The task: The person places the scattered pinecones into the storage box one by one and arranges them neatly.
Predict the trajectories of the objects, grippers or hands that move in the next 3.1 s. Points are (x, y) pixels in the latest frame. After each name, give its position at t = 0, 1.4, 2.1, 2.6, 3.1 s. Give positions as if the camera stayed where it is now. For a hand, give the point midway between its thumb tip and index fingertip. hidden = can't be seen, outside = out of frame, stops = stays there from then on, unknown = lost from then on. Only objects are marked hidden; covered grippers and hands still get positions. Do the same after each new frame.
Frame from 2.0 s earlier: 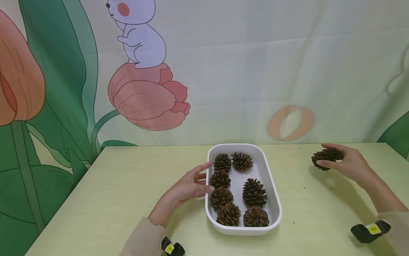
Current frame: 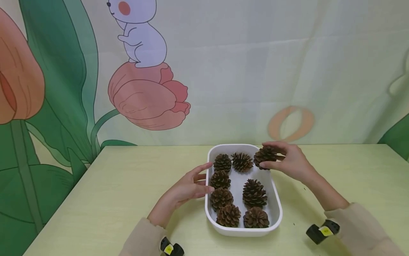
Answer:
brown pinecone: (266, 157) (250, 167) (251, 173) stops
right hand: (257, 151) (244, 161) (244, 166) stops

